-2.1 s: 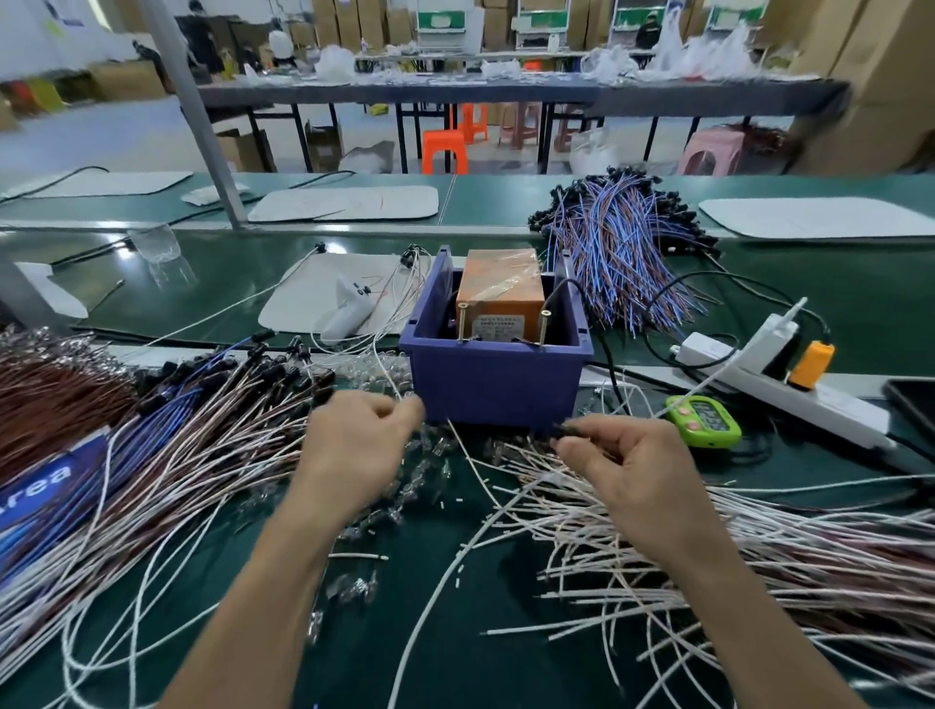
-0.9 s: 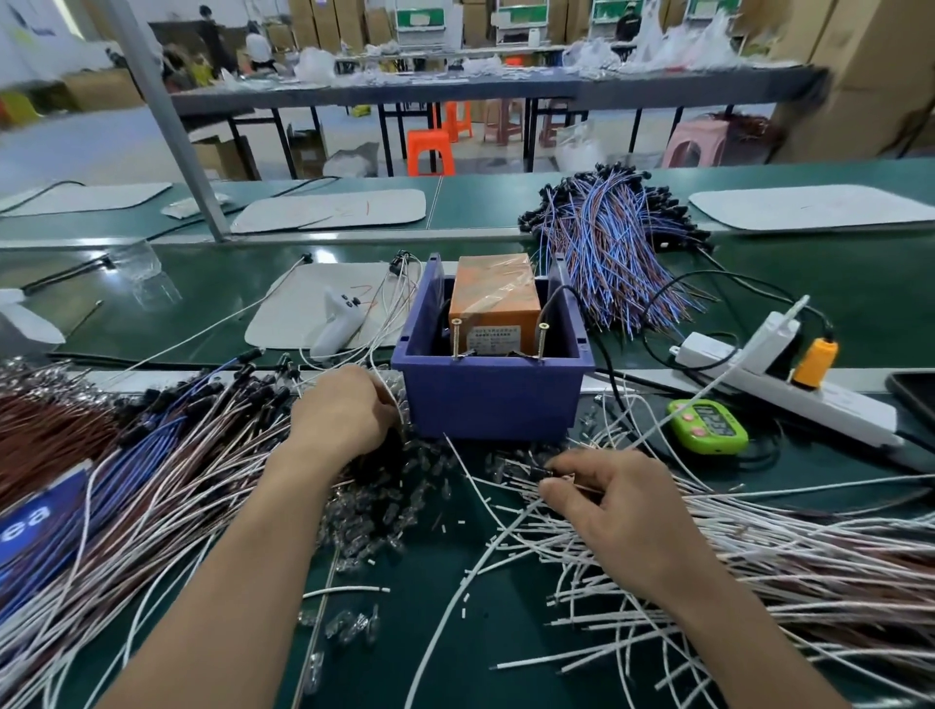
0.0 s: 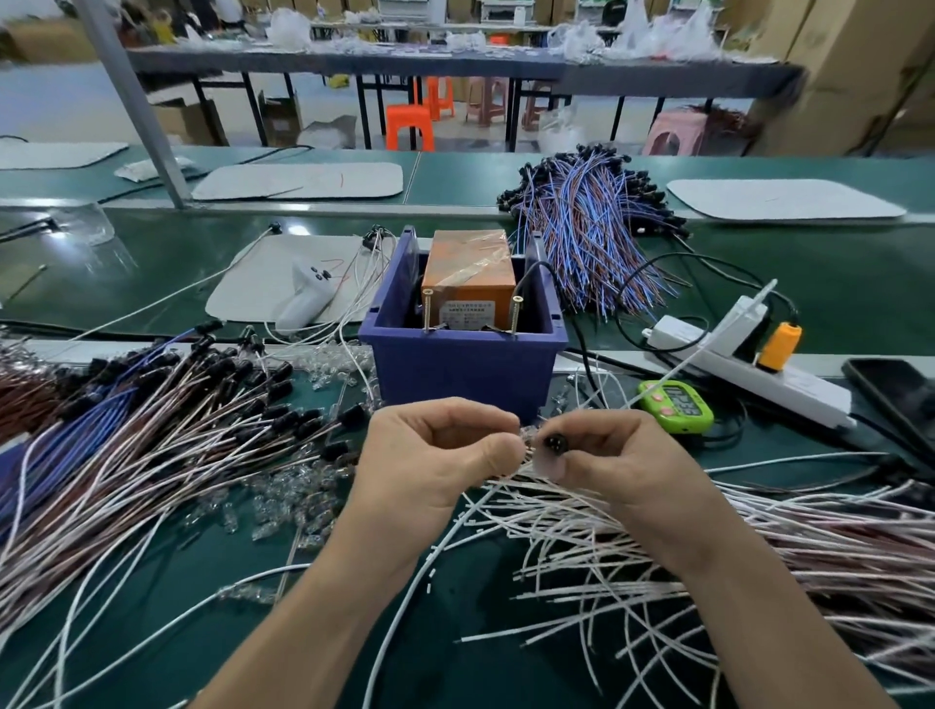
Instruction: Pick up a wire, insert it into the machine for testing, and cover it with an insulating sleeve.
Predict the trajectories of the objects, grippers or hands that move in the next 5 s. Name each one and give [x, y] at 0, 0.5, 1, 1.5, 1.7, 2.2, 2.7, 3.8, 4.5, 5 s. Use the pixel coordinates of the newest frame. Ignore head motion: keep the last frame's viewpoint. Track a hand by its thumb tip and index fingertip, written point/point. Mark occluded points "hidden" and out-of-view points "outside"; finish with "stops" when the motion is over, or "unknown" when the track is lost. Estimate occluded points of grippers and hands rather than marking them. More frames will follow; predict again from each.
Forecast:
white and brown wire with black socket: [555, 443] [558, 453] [545, 454] [541, 453] [543, 453] [543, 447] [538, 452] [532, 451] [542, 444] [562, 452]
small clear bulb: [526, 443] [541, 455] [526, 453] [521, 453] hidden hidden hidden [513, 449] [523, 441] [541, 449]
left hand: [532, 454]/[521, 428] [537, 459]/[538, 432] [521, 462]/[526, 449] [514, 440]/[518, 441] [518, 440]/[520, 438] [532, 445]/[529, 436] [519, 452]/[525, 447] [510, 454]/[516, 445] [518, 445]/[521, 417] [544, 454]/[539, 424]
right hand: [539, 468]/[529, 445] [539, 482]/[534, 451] [534, 471]/[528, 440] [537, 463]/[528, 440] [537, 463]/[528, 440] [539, 455]/[531, 429] [537, 461]/[526, 437] [530, 463]/[521, 432] [541, 459]/[519, 440] [563, 467]/[532, 446]

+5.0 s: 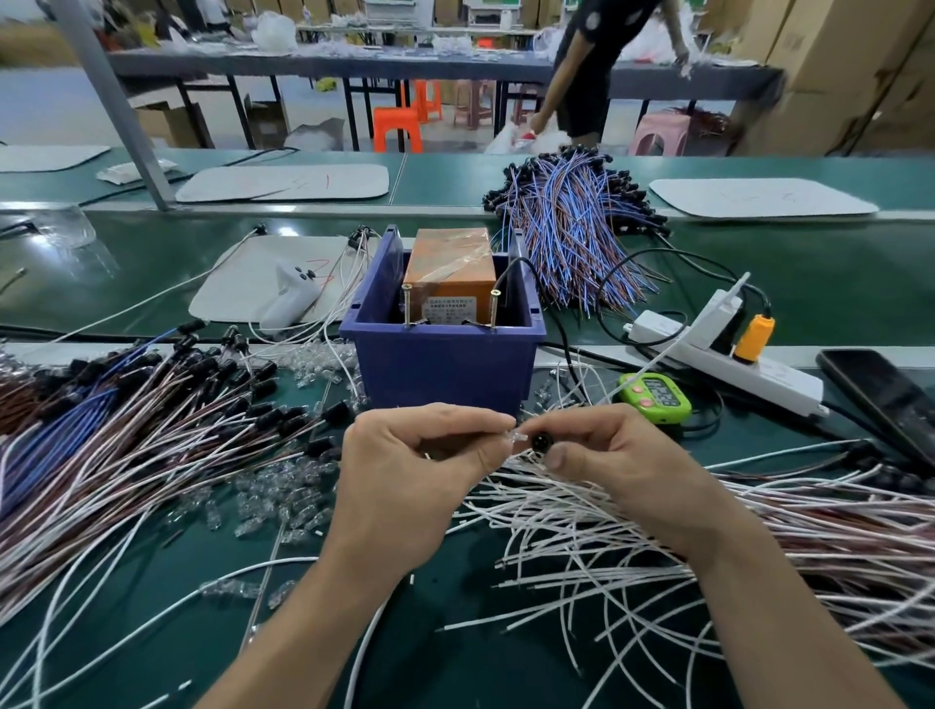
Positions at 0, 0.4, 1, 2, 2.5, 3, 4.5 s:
white and brown wire with black socket: [541, 441] [529, 447] [526, 445] [529, 447] [525, 442] [525, 445] [517, 441]
left hand: [520, 443]/[514, 413] [511, 458]/[516, 434] [510, 462]/[515, 439] [511, 461]/[519, 443] [513, 453]/[511, 428] [514, 451]/[510, 426] [503, 437]/[513, 439]
right hand: [542, 456]/[512, 437] [524, 462]/[504, 441] [529, 460]/[508, 437] [533, 460]/[515, 453] [529, 455]/[506, 444] [526, 456]/[503, 445] [521, 446]/[514, 428]

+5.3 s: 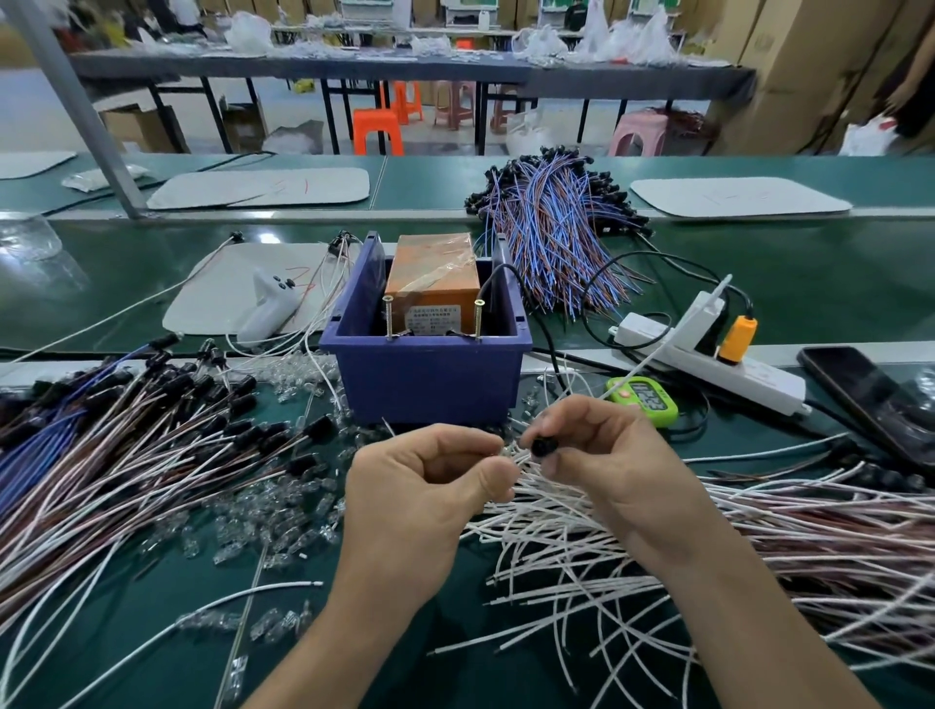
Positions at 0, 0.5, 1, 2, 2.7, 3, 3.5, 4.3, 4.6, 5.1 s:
white and brown wire with black socket: [544, 446] [553, 443] [538, 451] [525, 454] [523, 452] [524, 458] [532, 444] [552, 467] [546, 469] [542, 468]
small clear bulb: [510, 453] [526, 457] [520, 454] [512, 457] [508, 450] [506, 447] [503, 441] [534, 461] [536, 467] hidden
left hand: [521, 465]/[505, 439] [526, 471]/[524, 438] [517, 459]/[521, 441] [507, 464]/[514, 452] [505, 456]/[513, 442] [515, 462]/[514, 441] [494, 448]/[499, 428] [534, 460]/[534, 433] [532, 474]/[534, 440] [521, 479]/[530, 457]
right hand: [535, 474]/[541, 437] [539, 470]/[552, 432] [527, 474]/[532, 443] [527, 460]/[524, 446] [526, 456]/[522, 447] [527, 460]/[522, 451] [521, 461]/[529, 436] [551, 472]/[528, 452] [535, 486]/[527, 455] [537, 487]/[526, 460]

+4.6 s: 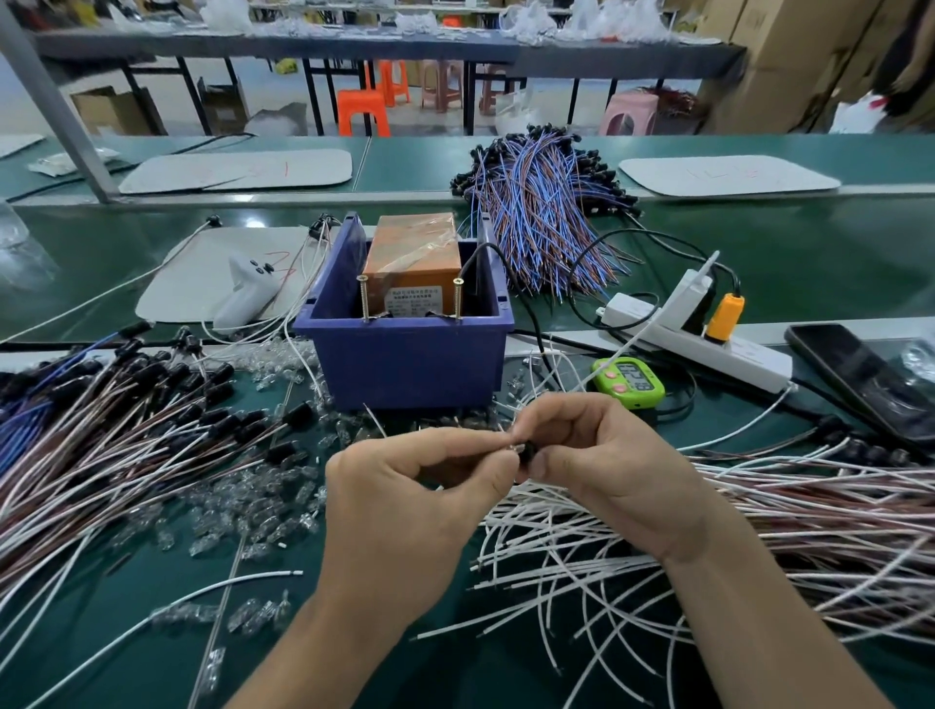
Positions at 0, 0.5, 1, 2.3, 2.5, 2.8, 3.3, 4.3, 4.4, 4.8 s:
white and brown wire with black socket: [527, 452] [525, 451] [508, 446] [505, 436] [514, 428] [565, 437] [573, 439] [532, 449] [531, 449] [525, 453]
small clear bulb: [516, 449] hidden hidden [489, 436] [482, 425] [492, 428] [549, 462] [516, 449] [515, 450] hidden
left hand: [512, 457]/[513, 421] [502, 462]/[510, 439] [488, 458]/[498, 428] [493, 449]/[484, 412] [480, 433]/[476, 411] [496, 444]/[490, 410] [548, 476]/[542, 430] [525, 458]/[511, 416] [517, 456]/[512, 414] [509, 460]/[513, 429]
right hand: [517, 469]/[509, 438] [520, 470]/[508, 443] [513, 455]/[495, 429] [507, 435]/[509, 425] [522, 429]/[521, 419] [569, 423]/[549, 419] [565, 414]/[550, 410] [536, 449]/[522, 434] stops

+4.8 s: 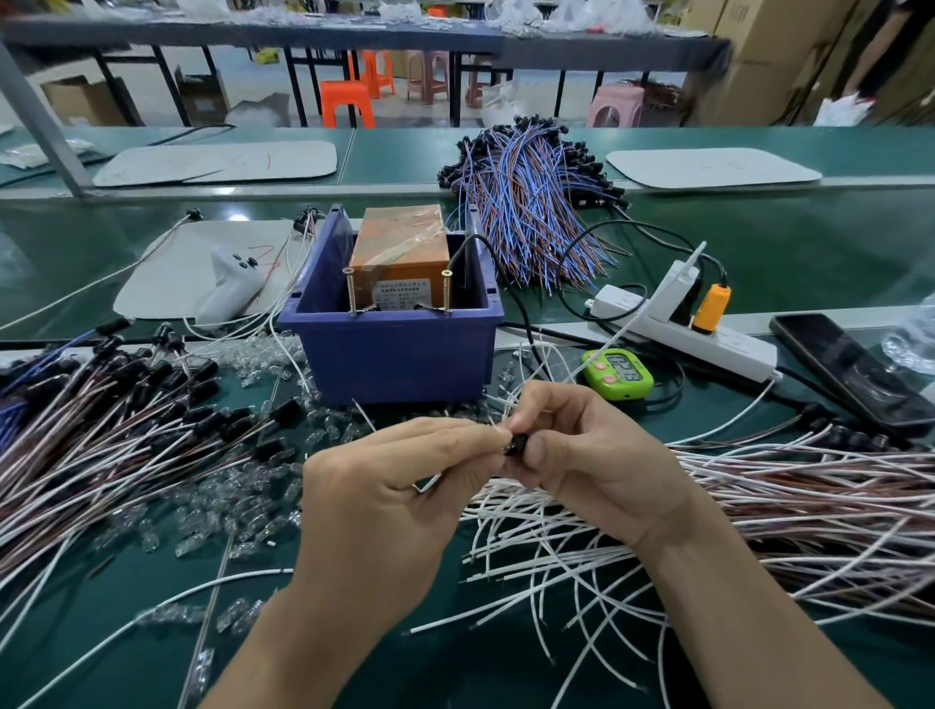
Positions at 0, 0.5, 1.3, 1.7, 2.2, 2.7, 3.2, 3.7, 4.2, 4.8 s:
white and brown wire with black socket: [516, 444] [497, 437] [506, 424] [533, 437] [530, 443] [508, 445] [496, 442] [485, 455] [480, 457] [539, 258]
small clear bulb: hidden hidden [475, 426] [510, 439] [518, 452] [493, 447] hidden hidden hidden [626, 121]
left hand: [500, 452]/[503, 421] [487, 449]/[485, 405] [468, 429]/[470, 420] [508, 441]/[503, 431] [524, 458]/[516, 441] [504, 452]/[497, 406] [485, 444]/[489, 427] [500, 477]/[479, 457] [505, 471]/[472, 453] [501, 360]/[534, 368]
right hand: [521, 443]/[507, 428] [507, 439]/[491, 429] [511, 428]/[505, 417] [528, 460]/[537, 417] [528, 457]/[528, 418] [504, 466]/[506, 438] [494, 458]/[495, 432] [485, 478]/[484, 445] [476, 473]/[474, 445] [604, 168]/[570, 140]

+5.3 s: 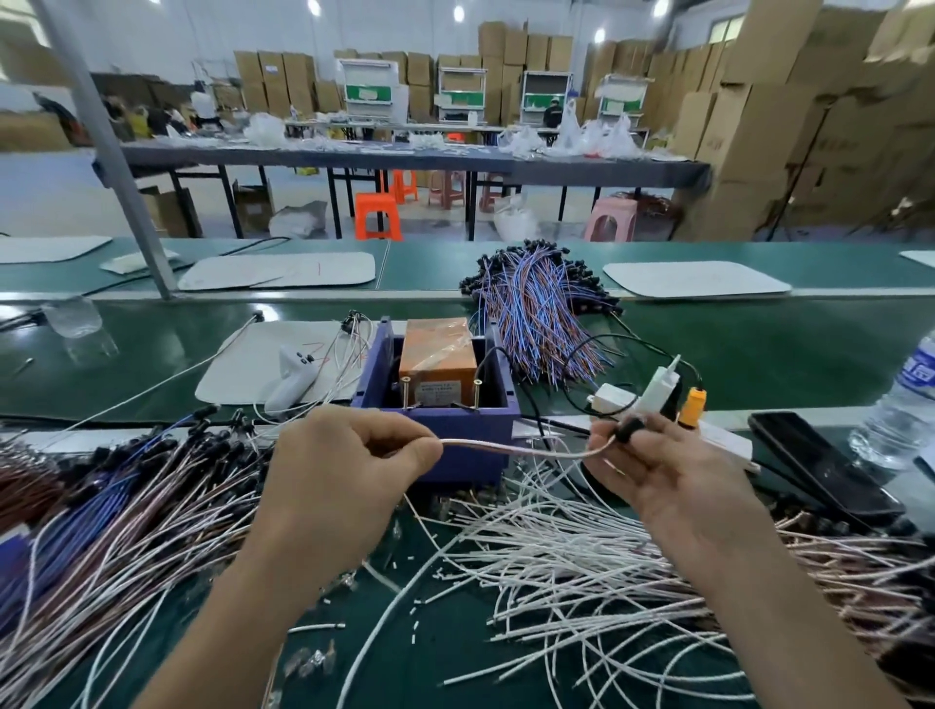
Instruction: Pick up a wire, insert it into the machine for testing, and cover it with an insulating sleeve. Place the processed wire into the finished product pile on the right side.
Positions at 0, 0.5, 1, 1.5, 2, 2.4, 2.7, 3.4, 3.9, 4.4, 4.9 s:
white and brown wire with black socket: [519, 450] [521, 452] [531, 427] [520, 455] [511, 474] [475, 533] [470, 532] [460, 524] [464, 528] [491, 479] [494, 491]
left hand: [443, 442]/[451, 422] [477, 448]/[482, 439] [300, 418]/[318, 405] [282, 414]/[292, 396] [313, 435]/[351, 404] [370, 424]/[362, 414] [395, 413]/[390, 423] [387, 412]/[386, 420] [394, 415]/[396, 424] [302, 393]/[277, 367] [427, 434]/[417, 406]
right hand: [626, 439]/[625, 424] [508, 444]/[499, 449] [537, 444]/[531, 450] [528, 439]/[508, 473] [534, 436]/[509, 445] [539, 377]/[529, 385] [505, 400]/[507, 403] [503, 412]/[502, 419] [499, 402]/[502, 410] [504, 441]/[545, 483] [511, 473]/[514, 494]

